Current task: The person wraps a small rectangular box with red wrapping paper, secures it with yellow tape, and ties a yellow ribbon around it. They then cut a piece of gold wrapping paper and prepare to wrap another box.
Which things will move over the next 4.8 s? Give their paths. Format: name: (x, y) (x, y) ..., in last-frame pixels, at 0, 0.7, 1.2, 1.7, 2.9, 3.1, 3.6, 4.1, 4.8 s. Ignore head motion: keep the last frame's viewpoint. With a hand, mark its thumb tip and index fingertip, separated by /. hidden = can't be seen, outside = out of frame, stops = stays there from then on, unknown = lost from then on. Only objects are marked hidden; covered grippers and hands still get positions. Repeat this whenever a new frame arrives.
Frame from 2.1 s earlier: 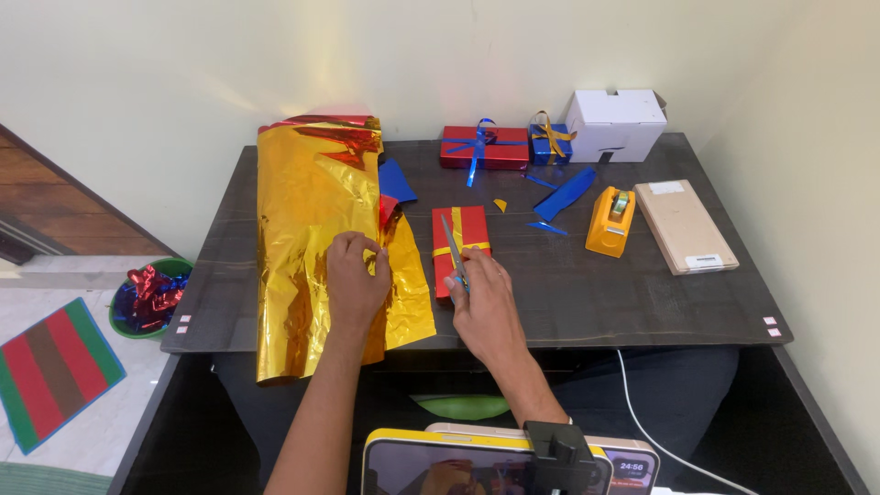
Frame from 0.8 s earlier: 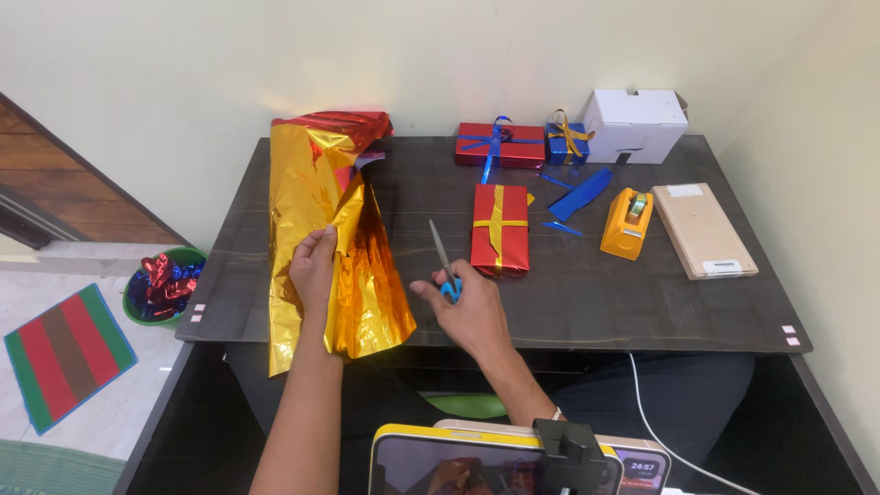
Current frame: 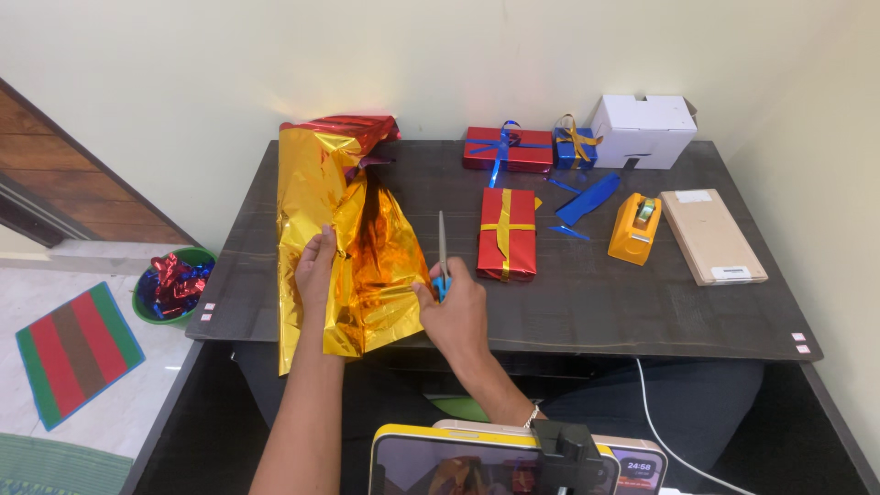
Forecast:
blue-handled scissors: (443, 267) (435, 266) (437, 261) (423, 236) (509, 203) (511, 205) (507, 235) stops
large gold foil wrapping sheet: (344, 245) (346, 237) (346, 237) (340, 270) (350, 285) (351, 287) (358, 285) (367, 288) (353, 291)
blue foil wrapping sheet: (395, 185) (395, 185) (395, 185) (395, 185) (395, 185) (395, 185) (395, 185) (422, 211) (290, 128)
left hand: (326, 228)/(332, 233) (346, 227)/(340, 233) (382, 238)/(367, 228) (333, 236)/(305, 217) (347, 259)/(313, 230) (357, 263)/(314, 226) (329, 220)/(336, 185) (387, 216)/(400, 198) (261, 147)/(255, 137)
right hand: (414, 283)/(435, 278) (411, 284)/(427, 279) (413, 281)/(423, 275) (390, 247)/(407, 244) (484, 194)/(495, 195) (489, 193)/(499, 196) (479, 246)/(489, 244) stops

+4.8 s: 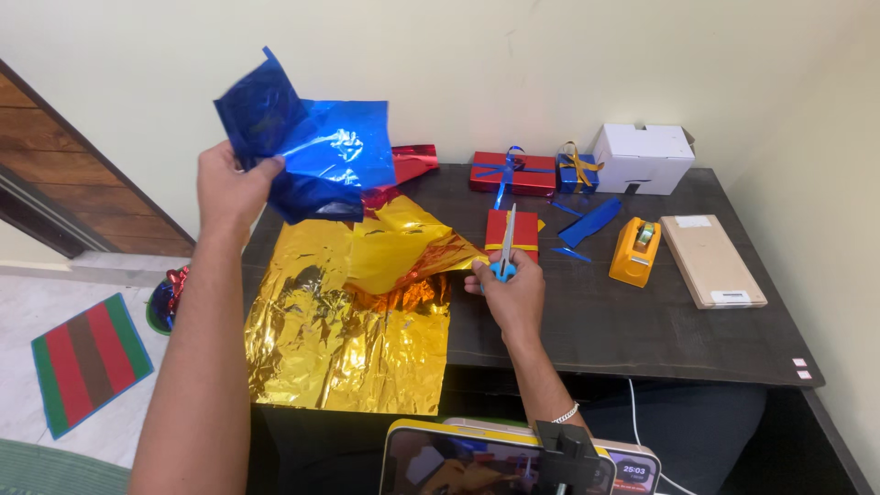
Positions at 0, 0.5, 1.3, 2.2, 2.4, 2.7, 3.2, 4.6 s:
blue-handled scissors: (506, 254) (511, 254) (540, 255) (548, 261) (550, 267) (544, 267) (553, 248) (589, 281)
large gold foil wrapping sheet: (360, 300) (356, 309) (362, 304) (391, 284) stops
blue foil wrapping sheet: (309, 144) (298, 263) (316, 276) stops
left hand: (280, 160)/(276, 151) (280, 258)/(261, 235) (446, 234)/(422, 183) (475, 266)/(493, 285) (486, 263)/(508, 278) (495, 261)/(505, 262) (487, 269)/(498, 274) (512, 252)/(526, 260)
right hand: (478, 261)/(488, 262) (483, 251)/(491, 252) (523, 240)/(529, 241) (529, 251)/(532, 254) (532, 256)/(533, 258) (535, 257)/(533, 249) (547, 240)/(546, 222) (568, 276)/(567, 281)

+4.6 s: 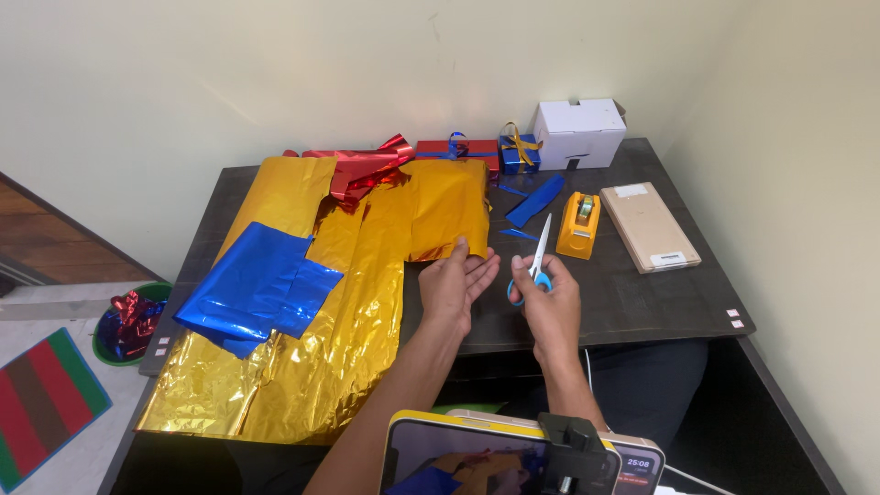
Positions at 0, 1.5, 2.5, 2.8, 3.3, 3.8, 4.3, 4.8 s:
blue-handled scissors: (536, 264) (491, 291) (486, 296) (484, 295) (484, 292) (484, 294) (482, 293) (487, 287)
left hand: (461, 242)/(476, 249) (466, 250)/(465, 255) (467, 247)/(467, 260) (471, 250)/(465, 262) (473, 255)/(471, 260) (476, 255)/(472, 264) stops
right hand: (515, 261)/(516, 266) (473, 312)/(470, 296) (478, 303)/(468, 308) (479, 296)/(467, 306) (480, 291)/(465, 302) (477, 296)/(465, 302) (474, 296)/(463, 302) (478, 290)/(467, 297)

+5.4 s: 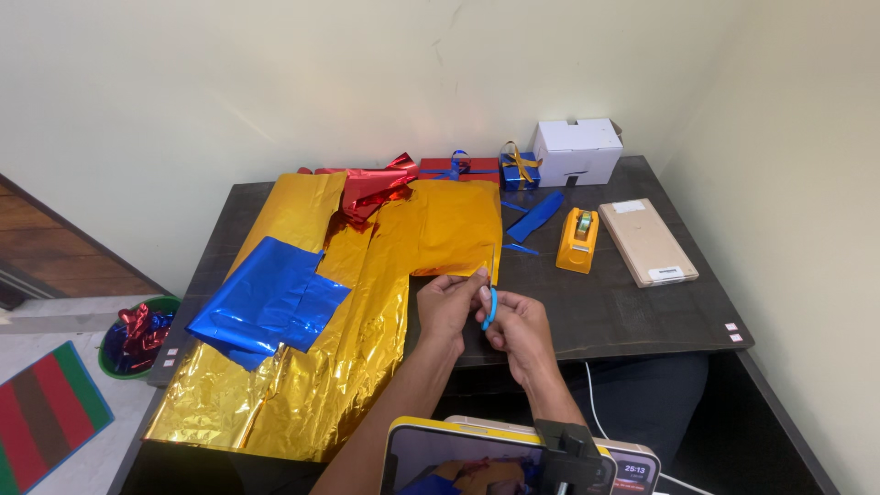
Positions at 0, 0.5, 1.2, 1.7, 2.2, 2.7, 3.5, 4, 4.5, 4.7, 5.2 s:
blue-handled scissors: (491, 289) (492, 286) (494, 283) (496, 278) (496, 276) (498, 273) (496, 271) (499, 268) (500, 263) (501, 260) (503, 255)
left hand: (483, 271)/(479, 277) (484, 271)/(480, 277) (486, 274)/(483, 281) (485, 277)/(483, 280) (483, 278)/(480, 284) (483, 278)/(478, 285) (480, 278)/(472, 286) (478, 280)/(473, 286) (480, 283)/(476, 288) stops
right hand: (482, 291)/(472, 303) (483, 286)/(475, 301) (485, 280)/(484, 289) (486, 275)/(484, 285) (487, 273)/(484, 283) (489, 271)/(484, 281) (488, 269)/(484, 282) (492, 265)/(487, 280) (492, 260)/(490, 279) (494, 257)/(491, 274) (494, 253)/(492, 269)

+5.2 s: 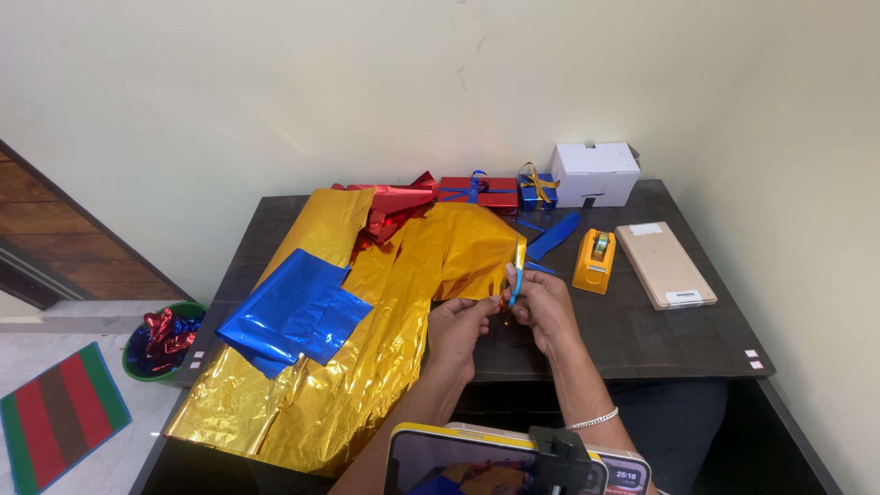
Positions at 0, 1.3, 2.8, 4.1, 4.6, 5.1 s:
blue-handled scissors: (518, 269) (519, 259) (526, 250) (533, 253) (535, 270) (476, 311)
large gold foil wrapping sheet: (369, 320) (369, 327) (371, 329) (370, 329) (347, 335) (340, 329)
left hand: (494, 301)/(490, 304) (494, 311)/(488, 315) (494, 323)/(489, 328) (488, 321)/(482, 326) (429, 265)/(427, 270) (357, 254)/(361, 257)
right hand: (510, 267)/(507, 282) (510, 255)/(511, 269) (518, 244)/(522, 257) (523, 253)/(525, 262) (537, 265)/(521, 273) (465, 318)/(474, 316)

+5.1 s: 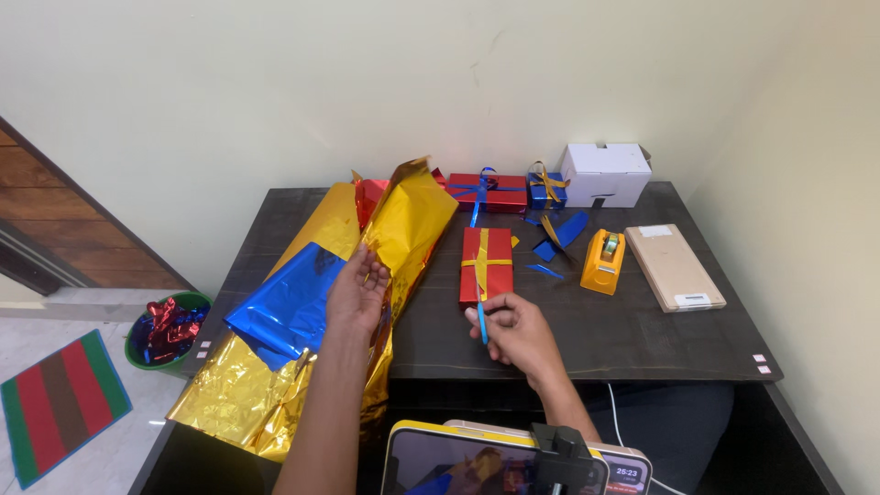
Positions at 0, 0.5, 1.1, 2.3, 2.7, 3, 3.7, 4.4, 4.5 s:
blue-handled scissors: (481, 308) (427, 312) (402, 277) (379, 268) (375, 279) stops
large gold foil wrapping sheet: (344, 323) (346, 320) (330, 312) (322, 292) stops
left hand: (362, 248)/(365, 252) (342, 257)/(345, 254) (395, 321)/(383, 298) (372, 278)/(364, 272) (443, 268)/(429, 260) (525, 302)/(467, 260) (478, 305)/(459, 270) (481, 306)/(454, 266) (481, 303)/(450, 265)
right hand: (470, 314)/(478, 312) (424, 322)/(424, 320) (397, 282)/(397, 293) (380, 289)/(379, 280) (490, 262)/(494, 253) (561, 284)/(580, 268) (564, 287)/(569, 290) (553, 282)/(561, 285) (553, 281)/(562, 284)

